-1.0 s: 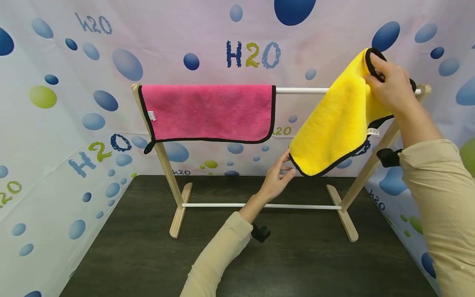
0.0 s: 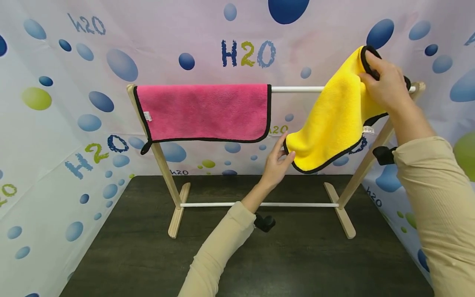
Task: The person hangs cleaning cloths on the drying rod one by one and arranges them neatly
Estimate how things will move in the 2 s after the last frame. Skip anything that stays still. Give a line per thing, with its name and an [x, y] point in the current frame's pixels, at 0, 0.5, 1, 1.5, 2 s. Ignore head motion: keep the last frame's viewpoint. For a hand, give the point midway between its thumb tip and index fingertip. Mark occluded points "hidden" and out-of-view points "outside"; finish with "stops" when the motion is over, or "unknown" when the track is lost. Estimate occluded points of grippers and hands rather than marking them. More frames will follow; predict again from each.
yellow cleaning cloth with black trim: [338, 113] [341, 113] [345, 106] [358, 89] [364, 67]
left hand: [291, 143] [298, 140] [299, 140] [297, 105] [301, 68]
right hand: [365, 60] [366, 58] [379, 53] [420, 27] [436, 17]

